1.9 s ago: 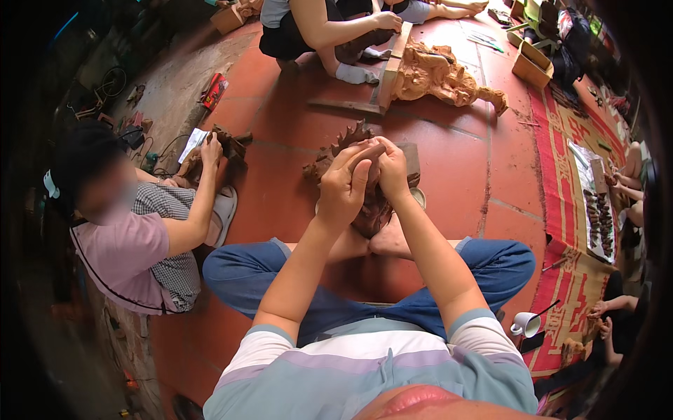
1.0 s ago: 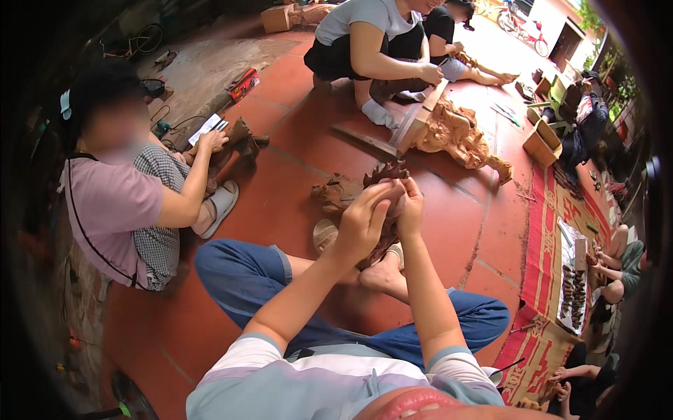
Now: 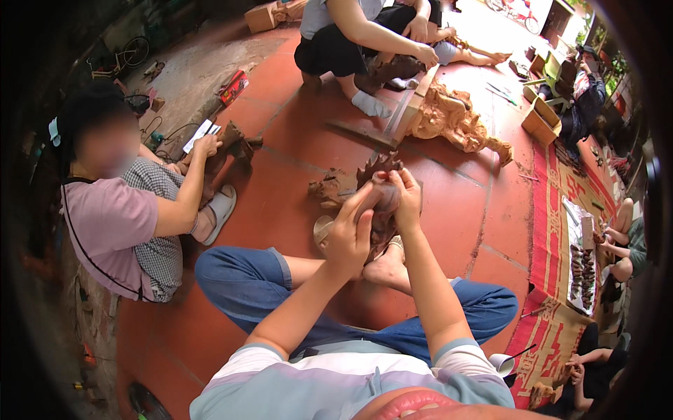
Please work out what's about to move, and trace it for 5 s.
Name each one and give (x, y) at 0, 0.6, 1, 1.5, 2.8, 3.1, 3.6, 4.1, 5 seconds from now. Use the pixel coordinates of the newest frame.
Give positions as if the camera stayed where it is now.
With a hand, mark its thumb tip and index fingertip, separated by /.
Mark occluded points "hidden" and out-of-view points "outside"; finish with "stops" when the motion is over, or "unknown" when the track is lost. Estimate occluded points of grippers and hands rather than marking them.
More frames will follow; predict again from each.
small piece of brown sandpaper: (382, 176) (378, 182) (377, 178) (376, 170) (411, 219) (383, 200) (445, 227) (404, 196) (398, 237)
left hand: (375, 209)/(377, 188) (377, 206)/(381, 188) (377, 209)/(384, 190) (333, 230)/(336, 217) (385, 185)/(395, 176) (365, 183)/(372, 173) (390, 190)/(389, 181) (405, 171)/(421, 146) (397, 160)/(412, 159)
right hand: (392, 171)/(384, 172) (389, 175)/(381, 173) (388, 173)/(380, 171) (385, 169)/(377, 168) (417, 229)/(411, 217) (395, 220)/(388, 204) (442, 233)/(443, 222) (407, 219)/(408, 206) (395, 253)/(396, 233)

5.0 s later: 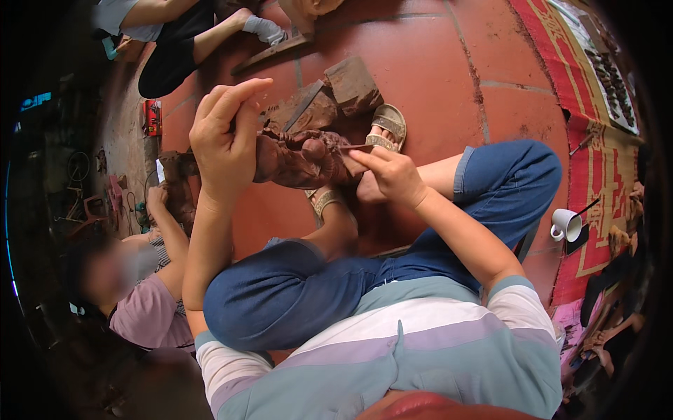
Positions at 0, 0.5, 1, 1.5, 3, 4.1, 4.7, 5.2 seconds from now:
dark reddish-brown carved wooden statue: (297, 160) (288, 160) (301, 154) (294, 158) (335, 162) (297, 155) (295, 145) (296, 155)
small piece of brown sandpaper: (352, 150) (304, 147) (352, 148) (314, 136) hidden (383, 204) (371, 136) (322, 146)
left hand: (249, 98)/(264, 79) (251, 102)/(264, 84) (246, 96)/(260, 79) (250, 99)/(264, 80) (278, 57)/(286, 60) (237, 113)/(244, 81) (219, 128)/(206, 93) (258, 90)/(254, 87)
right hand: (363, 169)/(345, 150) (339, 167)/(317, 138) (361, 166)/(338, 145) (351, 152)/(327, 125) (414, 161)/(408, 135) (385, 223)/(368, 203) (375, 146)/(366, 168) (338, 159)/(322, 146)

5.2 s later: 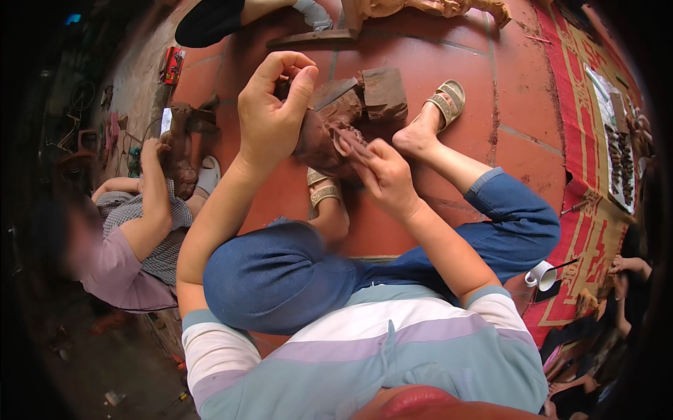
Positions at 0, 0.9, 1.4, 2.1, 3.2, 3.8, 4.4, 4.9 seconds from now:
dark reddish-brown carved wooden statue: (326, 145) (333, 155) (327, 145) (322, 144) (332, 155) (327, 151) (285, 169) (278, 169)
small piece of brown sandpaper: (347, 144) (375, 142) (348, 151) (335, 148) (343, 182) (332, 148) (343, 167) (338, 157)
left hand: (313, 74)/(309, 69) (310, 71)/(311, 67) (302, 62)/(307, 56) (297, 70)/(302, 62) (293, 87)/(302, 79) (285, 95)/(295, 86) (210, 149)/(216, 120) (201, 141)/(210, 109)
right hand: (358, 160)/(347, 144) (373, 152)/(363, 139) (354, 162)/(353, 159) (346, 167)/(341, 157) (353, 193)/(340, 177) (360, 170)/(347, 152) (343, 180)/(333, 168) (347, 174)/(339, 161)

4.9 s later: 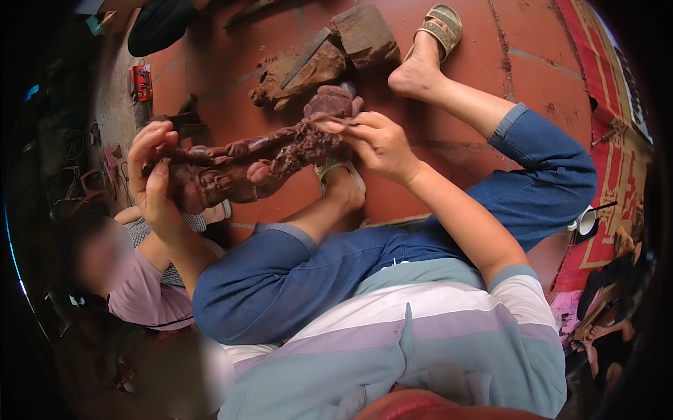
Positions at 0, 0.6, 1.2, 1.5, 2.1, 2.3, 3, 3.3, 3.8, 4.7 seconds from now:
small piece of brown sandpaper: (330, 124) (356, 129) (353, 135) (334, 137) (330, 139) (311, 129) (297, 135) (316, 113) (338, 129) (307, 142)
right hand: (346, 141)/(333, 127) (365, 134)/(350, 124) (363, 144)/(346, 134) (346, 150)/(329, 140) (345, 149)/(330, 137) (341, 141)/(325, 126) (331, 141)/(305, 125) (347, 131)/(324, 112) (352, 134)/(331, 121) (328, 155)/(299, 144)

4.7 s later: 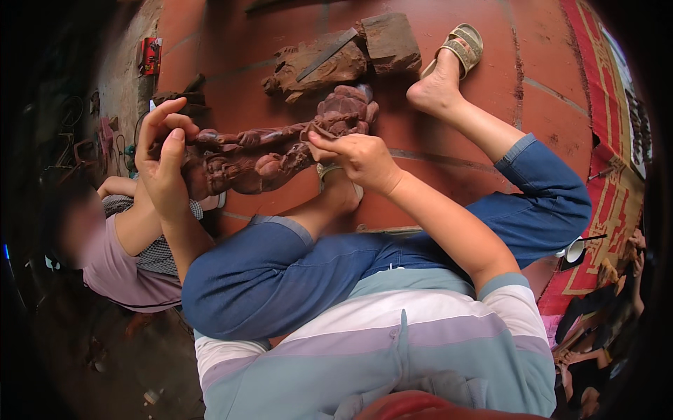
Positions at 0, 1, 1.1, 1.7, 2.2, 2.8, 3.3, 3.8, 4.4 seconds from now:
small piece of brown sandpaper: (319, 139) (321, 137) (360, 124) (358, 138) (355, 124) (319, 158) (365, 150) (356, 127) (355, 144)
left hand: (178, 132)/(179, 100) (174, 132)/(174, 100) (173, 134)/(173, 101) (177, 134)/(176, 100) (193, 122)/(193, 95) (176, 128)/(177, 100) (173, 128)/(173, 96) (170, 127)/(168, 99) (166, 133)/(166, 105)
right hand: (338, 155)/(311, 139) (339, 139)/(329, 132) (359, 133)/(350, 123) (375, 152)/(352, 132) (349, 133)/(336, 114) (339, 168)/(316, 148) (371, 165)/(351, 141) (369, 151)/(351, 126) (366, 153)/(349, 134)

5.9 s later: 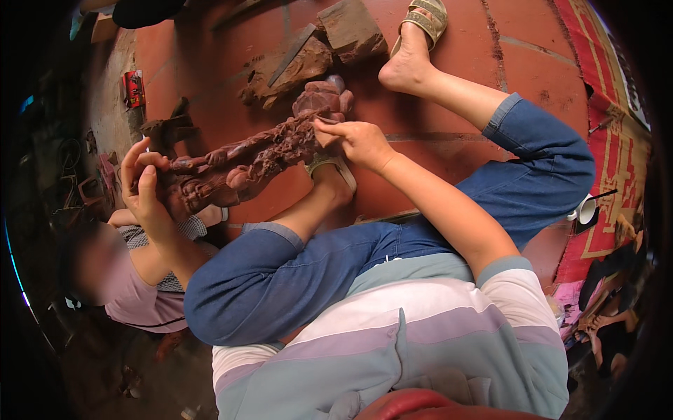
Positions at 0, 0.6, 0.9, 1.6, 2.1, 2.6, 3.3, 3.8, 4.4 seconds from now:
dark reddish-brown carved wooden statue: (244, 163) (244, 164) (249, 162) (325, 124) (314, 133) (292, 185) (331, 187) (332, 198) (336, 201)
small piece of brown sandpaper: (324, 129) (334, 116) (382, 113) (426, 75) (380, 74) (294, 84) (401, 61) (461, 85) (432, 100)
left hand: (153, 163)/(148, 139) (150, 163)/(143, 138) (154, 164)/(151, 135) (276, 64)/outside (251, 83)/(235, 16) (268, 91)/(254, 54) (382, 34)/(387, 26) (462, 60)/(462, 66) (419, 86)/(430, 77)
right hand: (347, 133)/(326, 123) (359, 124)/(337, 116) (393, 122)/(373, 111) (437, 71)/(409, 72) (390, 85)/(374, 66) (305, 121)/(304, 107) (423, 72)/(415, 43) (481, 89)/(482, 68) (442, 89)/(447, 74)

